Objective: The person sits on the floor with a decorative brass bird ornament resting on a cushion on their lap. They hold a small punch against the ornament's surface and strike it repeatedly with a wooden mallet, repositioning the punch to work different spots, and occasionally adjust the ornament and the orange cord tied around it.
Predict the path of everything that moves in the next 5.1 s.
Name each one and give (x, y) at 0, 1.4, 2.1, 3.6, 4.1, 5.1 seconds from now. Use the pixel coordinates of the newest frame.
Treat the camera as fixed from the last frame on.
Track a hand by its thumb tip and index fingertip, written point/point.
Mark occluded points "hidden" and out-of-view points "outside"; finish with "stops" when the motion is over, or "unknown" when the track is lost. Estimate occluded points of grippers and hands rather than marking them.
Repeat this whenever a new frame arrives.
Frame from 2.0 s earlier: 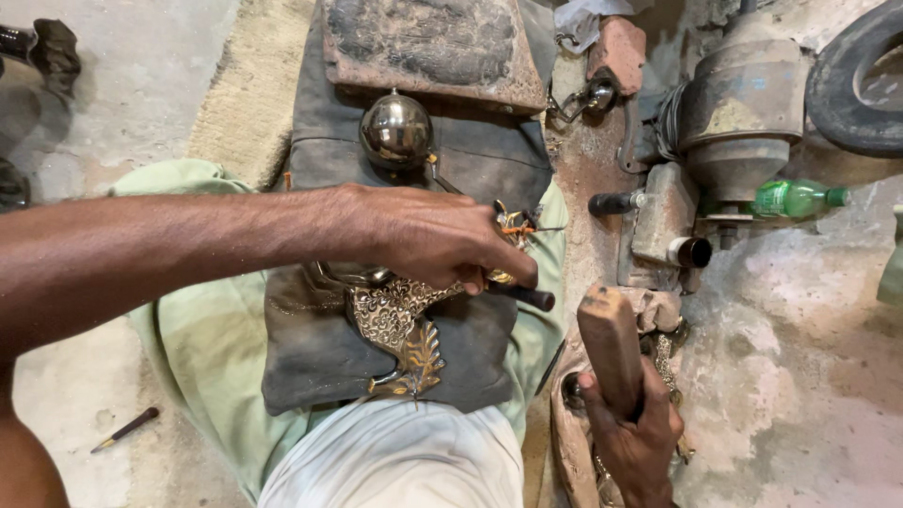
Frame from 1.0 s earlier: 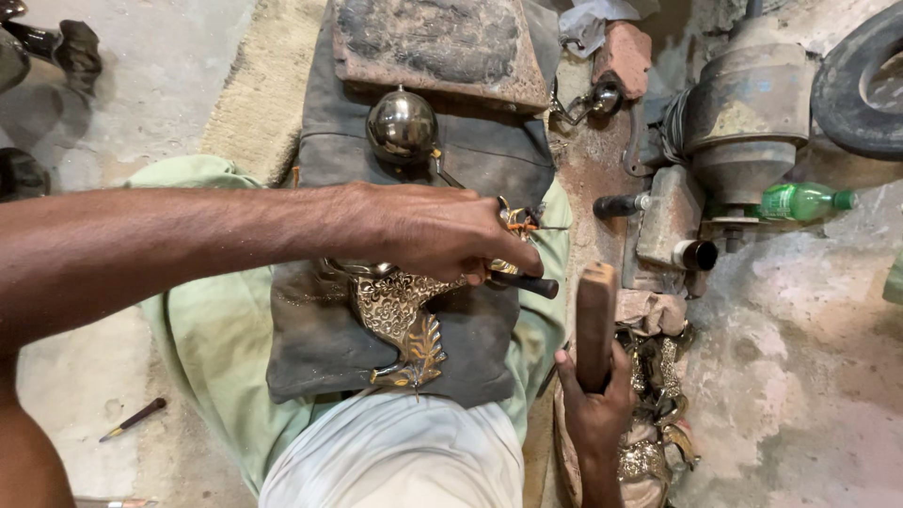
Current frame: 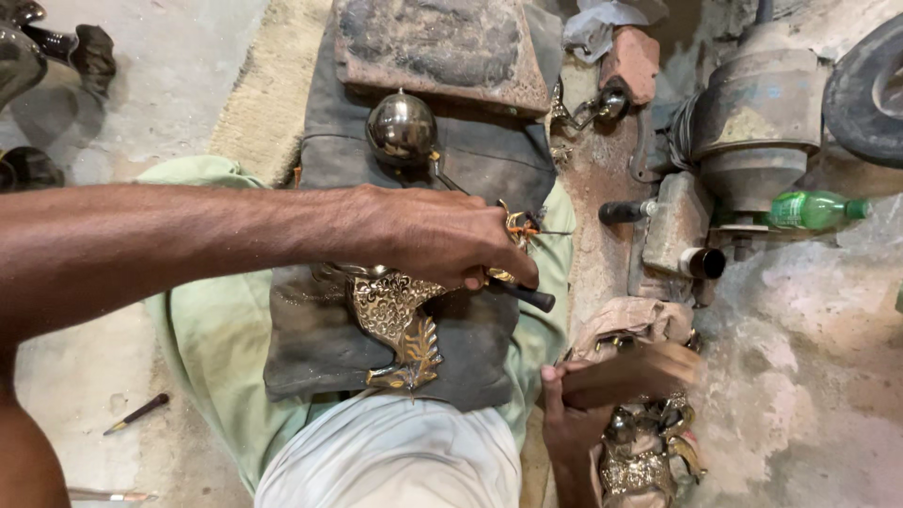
wooden mallet stick: (624, 378) (585, 358) (601, 360) (654, 388) (584, 353) (543, 352)
small dark metal punch: (519, 294) (519, 289) (516, 281) (516, 291) (514, 287) (504, 281)
left hand: (476, 280)/(528, 281) (477, 276)/(531, 280) (473, 274)/(504, 266) (472, 279)/(506, 268) (474, 278)/(507, 270) (465, 282)/(512, 274)
right hand: (556, 370)/(575, 366) (548, 373)/(572, 373) (560, 376)/(599, 360) (571, 383)/(592, 373) (553, 386)/(589, 361) (511, 396)/(533, 360)

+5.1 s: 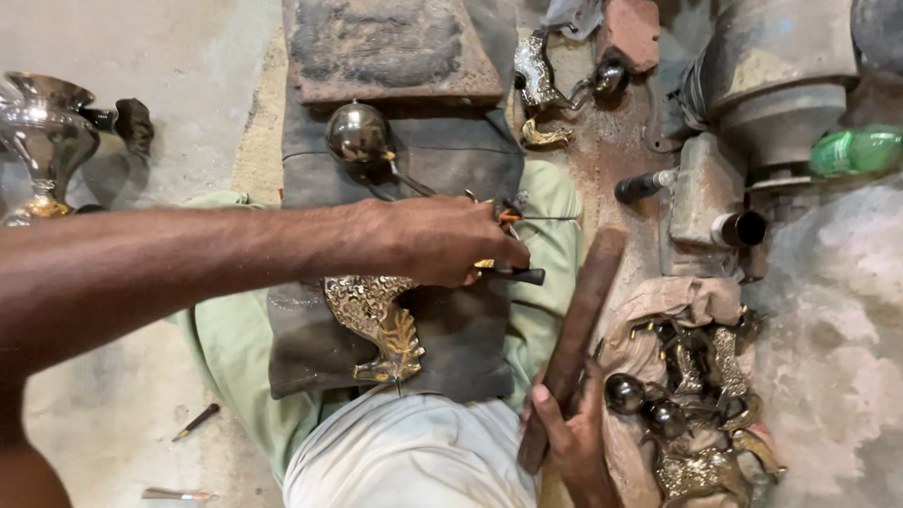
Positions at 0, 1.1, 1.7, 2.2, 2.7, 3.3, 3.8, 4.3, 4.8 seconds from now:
wooden mallet stick: (574, 346) (579, 370) (545, 351) (587, 377) (550, 359) (566, 366) (548, 356) (626, 386) (569, 365)
small dark metal punch: (511, 274) (498, 275) (501, 274) (502, 282) (504, 284) (508, 289) (511, 291) (519, 287) (517, 298)
left hand: (471, 279)/(518, 267) (456, 274)/(498, 264) (460, 277)/(493, 264) (462, 282)/(494, 269) (466, 283)/(492, 270) (469, 287)/(495, 271) (475, 295)/(519, 282) (476, 292)/(521, 274) (481, 297)/(519, 291)
right hand: (542, 394)/(566, 355) (536, 415)/(539, 385) (511, 402)/(520, 382) (523, 410)/(523, 386) (514, 407)/(521, 388) (536, 410)/(526, 401) (515, 409)/(522, 386) (547, 416)/(549, 387) (523, 416)/(535, 386)

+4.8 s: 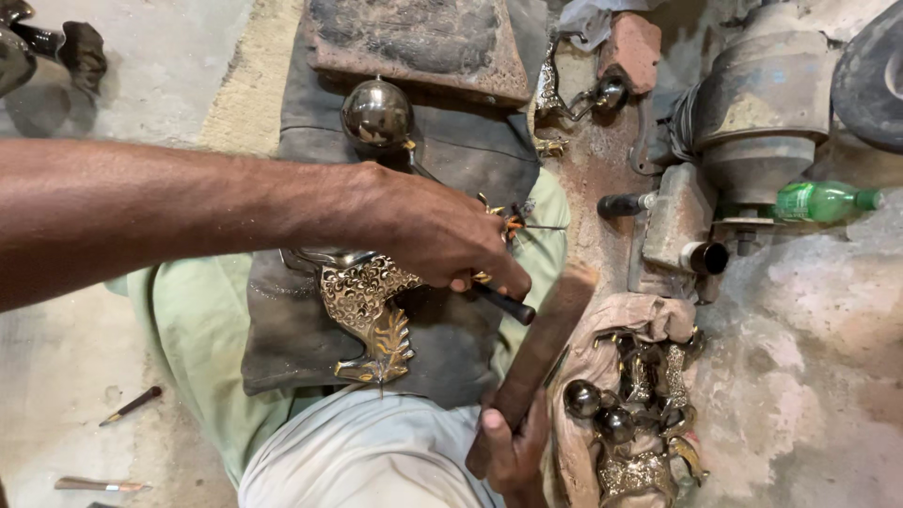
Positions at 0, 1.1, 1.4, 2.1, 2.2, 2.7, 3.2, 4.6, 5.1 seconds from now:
wooden mallet stick: (533, 367) (563, 373) (613, 404) (572, 384) (564, 393) (575, 361) (564, 372) (548, 399) (596, 394)
small dark metal punch: (504, 302) (516, 295) (514, 298) (518, 296) (518, 298) (520, 284) stops
left hand: (468, 298)/(506, 295) (476, 295)/(524, 289) (474, 295)/(512, 289) (477, 295)/(516, 288) (475, 298)/(517, 288) (480, 287)/(524, 277) (484, 287)/(525, 292) (479, 292)/(520, 280) (474, 282)/(520, 277)
right hand: (486, 413)/(498, 384) (509, 410)/(524, 391) (530, 430)/(550, 400) (527, 428)/(531, 405) (512, 421)/(519, 410) (531, 410)/(540, 383) (518, 413)/(530, 387) (514, 423)/(525, 408) (541, 436)/(553, 395)

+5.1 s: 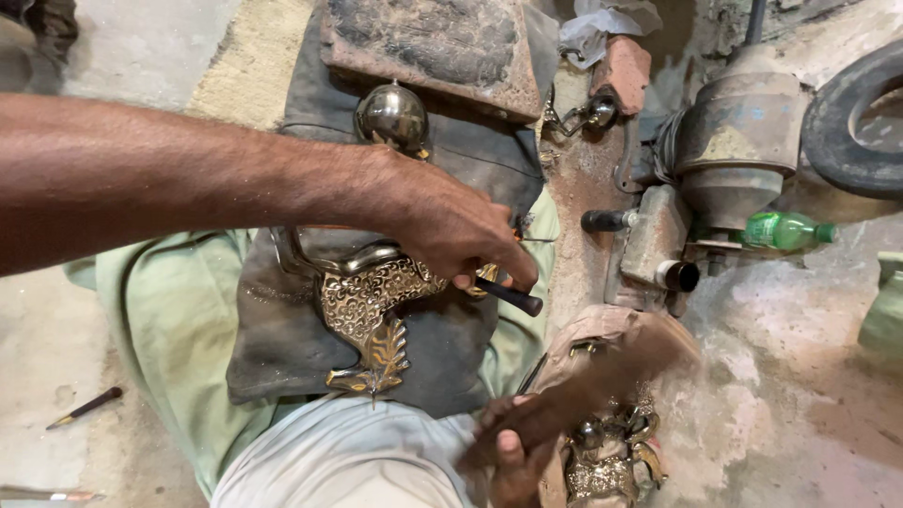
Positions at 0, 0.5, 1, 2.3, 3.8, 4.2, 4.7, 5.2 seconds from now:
wooden mallet stick: (571, 401) (537, 379) (597, 413) (583, 387) (579, 264) (515, 208) (505, 190) (509, 161)
small dark metal punch: (508, 295) (511, 290) (508, 291) (509, 285) (474, 177) (441, 187) (423, 183) (414, 178)
left hand: (465, 289)/(510, 287) (471, 284)/(526, 287) (474, 285)/(522, 286) (468, 280)/(499, 263) (460, 222)/(476, 154) (418, 226)/(445, 164) (403, 222)/(425, 159) (401, 222)/(418, 155)
right hand: (517, 441)/(529, 401) (491, 420)/(503, 394) (519, 432)/(527, 401) (535, 432)/(549, 395) (527, 320)/(556, 301) (523, 276)/(539, 222) (547, 256)/(541, 202) (546, 228)/(541, 181)

